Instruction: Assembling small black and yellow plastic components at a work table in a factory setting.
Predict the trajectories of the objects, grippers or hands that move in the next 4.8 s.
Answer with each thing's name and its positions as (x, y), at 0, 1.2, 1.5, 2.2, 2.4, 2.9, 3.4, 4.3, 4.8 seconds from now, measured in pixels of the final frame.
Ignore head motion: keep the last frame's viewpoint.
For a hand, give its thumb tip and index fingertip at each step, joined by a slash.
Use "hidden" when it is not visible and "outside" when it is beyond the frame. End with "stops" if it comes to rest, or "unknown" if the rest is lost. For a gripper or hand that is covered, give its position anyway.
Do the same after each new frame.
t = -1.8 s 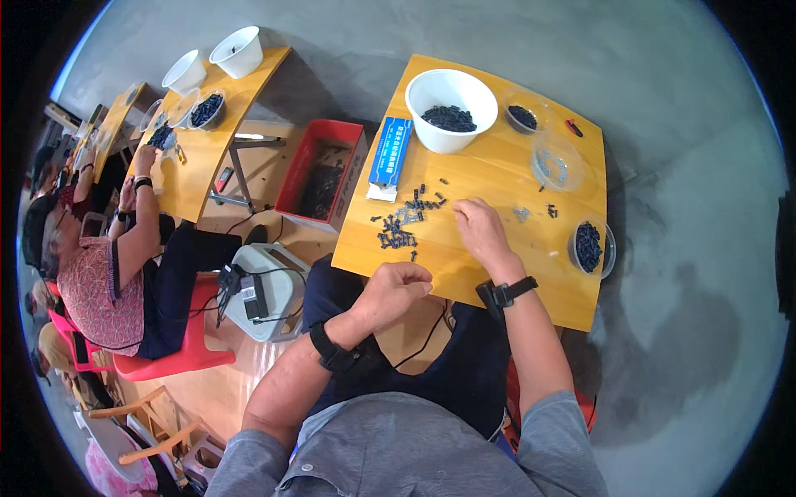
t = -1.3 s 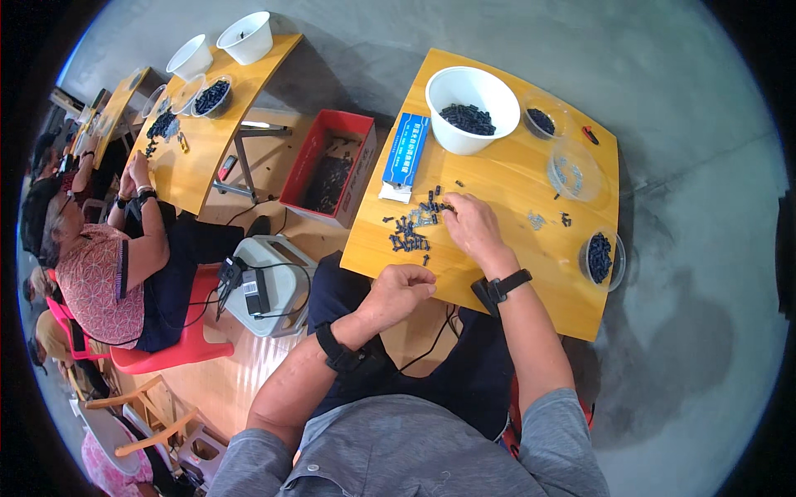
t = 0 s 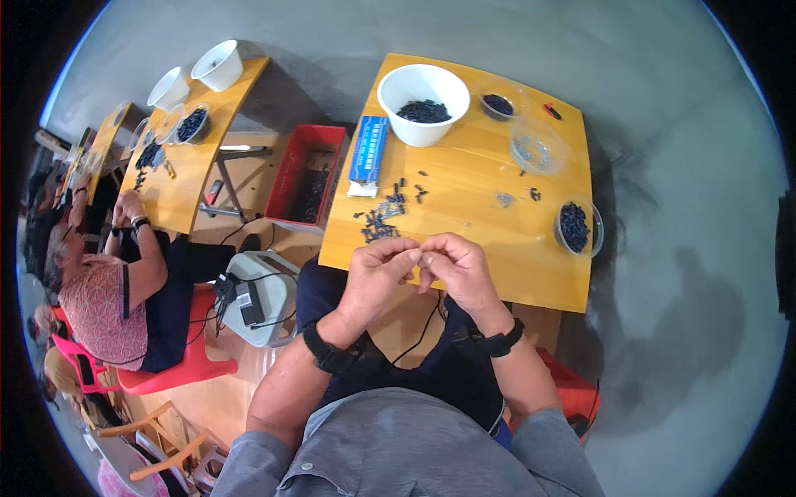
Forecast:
small black plastic housing: hidden (413, 259) (418, 266) (427, 285) (428, 293) (430, 298) (430, 296) (429, 291) (429, 289)
tiny metal spring: hidden hidden (470, 231) (435, 287) (435, 295) (434, 301) hidden hidden hidden
left hand: (415, 253)/(418, 246) (410, 265)/(415, 256) (414, 273)/(421, 262) (421, 294)/(430, 286) (425, 300)/(434, 294) (427, 308)/(432, 305) (428, 307)/(431, 304) (428, 301)/(429, 298) (427, 299)/(430, 297)
right hand: (430, 253)/(424, 252) (472, 222)/(475, 224) (471, 228)/(468, 233) (445, 285)/(440, 285) (444, 294)/(438, 291) (443, 301)/(438, 301) (442, 299)/(439, 296) stops

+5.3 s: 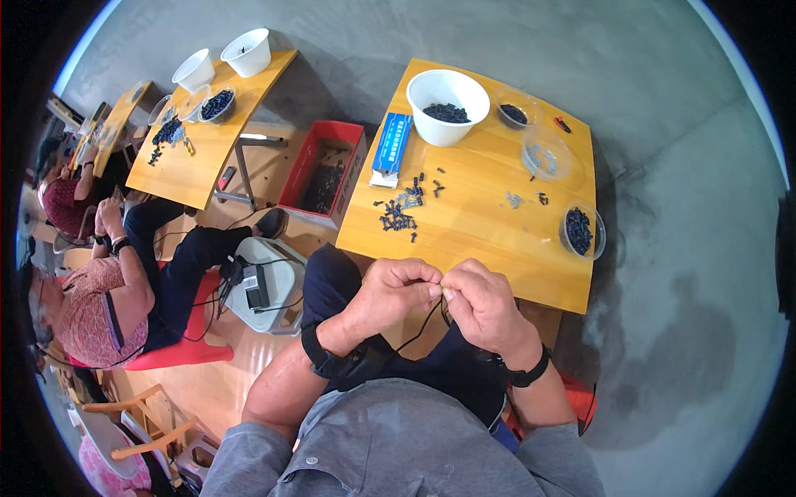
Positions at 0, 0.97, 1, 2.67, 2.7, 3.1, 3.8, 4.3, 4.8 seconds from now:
small black plastic plunger: (435, 194) (435, 192) (435, 192) (450, 272) (450, 272) hidden hidden hidden hidden
left hand: (439, 289)/(443, 288) (435, 290)/(438, 289) (434, 289)/(437, 288) (440, 283)/(443, 284) (441, 283)/(444, 284) (442, 278)/(443, 280) (444, 274)/(448, 277) (448, 272)/(453, 272) (444, 274)/(455, 265)
right hand: (451, 290)/(450, 287) (438, 197)/(442, 198) (437, 196)/(441, 197) (456, 271)/(453, 262) (457, 271)/(453, 262) unknown

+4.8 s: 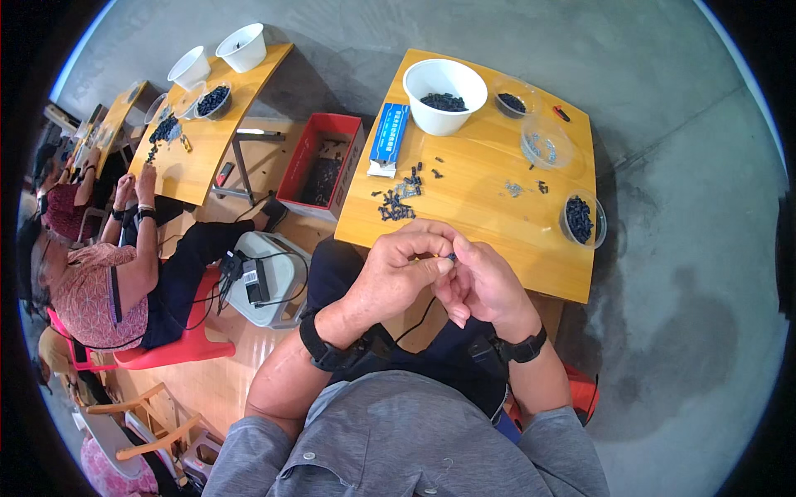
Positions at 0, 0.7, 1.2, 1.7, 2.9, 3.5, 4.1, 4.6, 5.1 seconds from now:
small black plastic housing: hidden hidden hidden (419, 190) (420, 186) (421, 190) (425, 210) (438, 225) (447, 233)
left hand: (444, 263)/(454, 253) (448, 275)/(467, 264) (438, 273)/(451, 266) (432, 266)/(435, 258) (413, 269)/(414, 266) (401, 233)/(401, 226) (416, 220)/(423, 217) (428, 238)/(433, 234) (439, 245)/(443, 238)
right hand: (469, 231)/(443, 281) (448, 243)/(447, 291) (440, 251)/(448, 290) (578, 213)/(585, 223) (423, 194)/(429, 192) (424, 201)/(422, 204) (429, 225)/(420, 225) (526, 222)/(527, 223) (518, 218)/(514, 220)

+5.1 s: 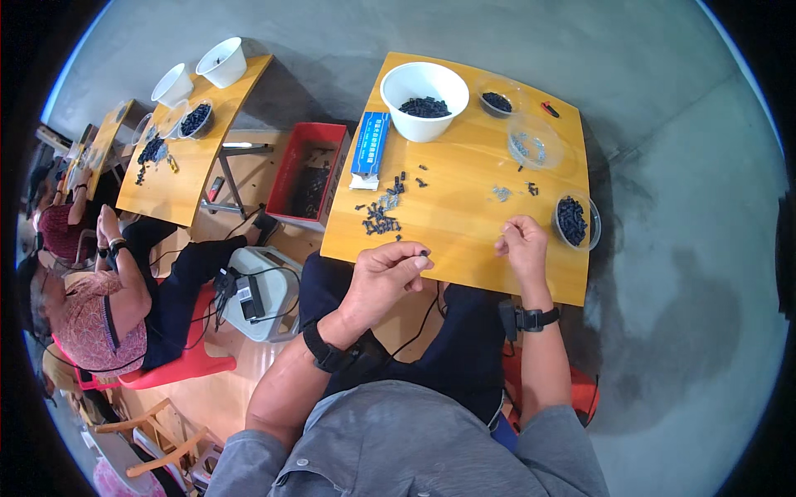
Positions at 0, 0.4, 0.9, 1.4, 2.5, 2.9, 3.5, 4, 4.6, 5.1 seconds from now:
small black plastic housing: (425, 252) (427, 284) (432, 308) (430, 311) (430, 302) (423, 292) (416, 280) (408, 265) (416, 262) (426, 287)
small black plastic plunger: (423, 185) (423, 185) (423, 185) (423, 185) (423, 185) (423, 185) (423, 185) (421, 185) (431, 216) (446, 267)
tiny metal spring: hidden (464, 251) (439, 286) (435, 290) hidden hidden hidden hidden hidden hidden
left hand: (422, 261)/(426, 253) (425, 281)/(431, 273) (430, 298)/(436, 295) (431, 300)/(437, 296) (433, 297)/(436, 295) (425, 295)/(430, 293) (419, 290)/(423, 289) (413, 279)/(416, 278) (417, 270)/(422, 267) (426, 287)/(430, 283)
right hand: (507, 224)/(503, 226) (474, 250)/(466, 249) (448, 285)/(442, 283) (445, 287)/(438, 288) (447, 294)/(447, 292) (441, 295)/(435, 290) (439, 197)/(438, 194) (426, 192)/(431, 190) (453, 213)/(448, 215) (456, 263)/(450, 257)

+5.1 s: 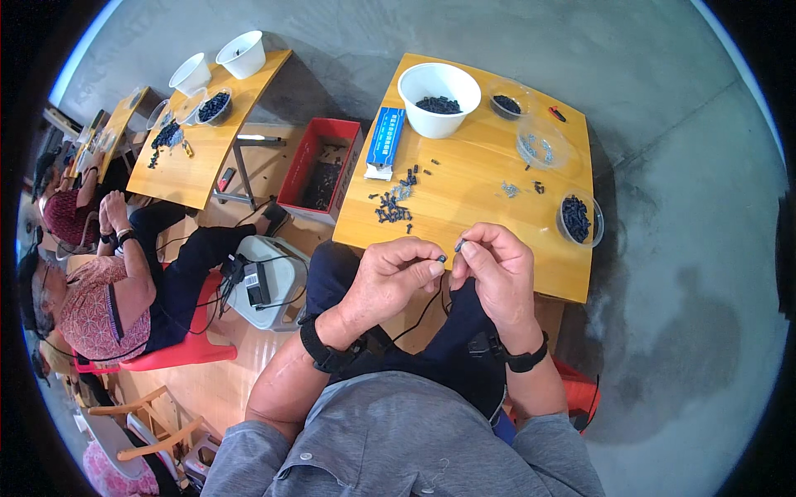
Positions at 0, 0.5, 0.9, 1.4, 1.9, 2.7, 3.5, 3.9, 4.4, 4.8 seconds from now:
small black plastic housing: (442, 258) (443, 259) (443, 258) (442, 255) (444, 253) (447, 248) (455, 269) hidden hidden hidden
left hand: (439, 267)/(442, 264) (441, 268)/(446, 267) (441, 266)/(446, 267) (437, 264)/(442, 263) (434, 249)/(440, 251) (445, 255)/(452, 257) (450, 279)/(463, 271) (450, 291)/(465, 284) (453, 275)/(460, 251) (431, 267)/(432, 259)
right hand: (468, 245)/(462, 239) (460, 253)/(453, 245) (457, 251)/(451, 243) (453, 248)/(447, 246) (446, 239)/(443, 237) (455, 238)/(448, 243) (470, 240)/(455, 297) (452, 259)/(456, 303) (526, 229)/(519, 252) (578, 209)/(584, 216)

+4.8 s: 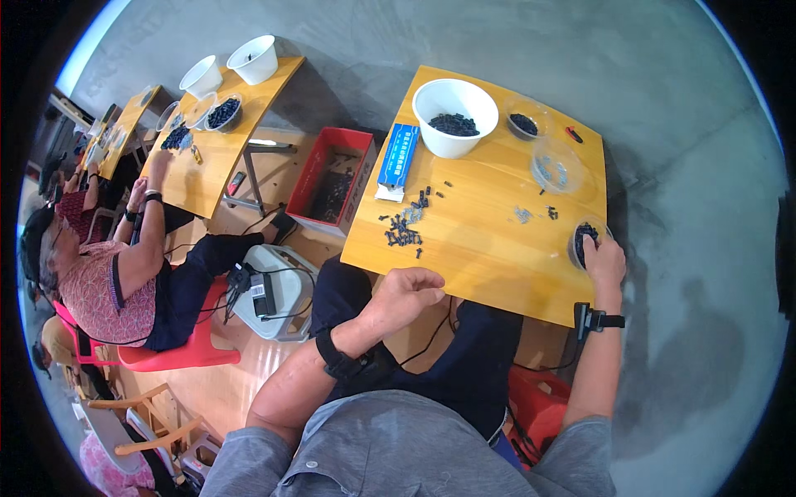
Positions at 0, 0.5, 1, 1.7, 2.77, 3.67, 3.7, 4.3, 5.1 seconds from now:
small black plastic housing: hidden (426, 202) (426, 202) (434, 254) (428, 272) (455, 295) (455, 297) (454, 307) (452, 311)
tiny metal spring: hidden hidden hidden hidden hidden (484, 273) (480, 277) (459, 306) (464, 297)
left hand: (439, 295)/(440, 286) (423, 291)/(424, 285) (419, 290)/(421, 286) (431, 253)/(438, 252) (425, 276)/(429, 279) (448, 300)/(456, 295) (448, 302)/(457, 297) (449, 313)/(459, 309) (448, 315)/(458, 311)
right hand: (590, 237)/(596, 243) (441, 213)/(439, 201) (432, 207)/(431, 198) (432, 259)/(436, 250) (509, 224)/(512, 223) (493, 273)/(488, 270) (491, 277)/(486, 275) (470, 305)/(463, 303) (478, 296)/(472, 289)

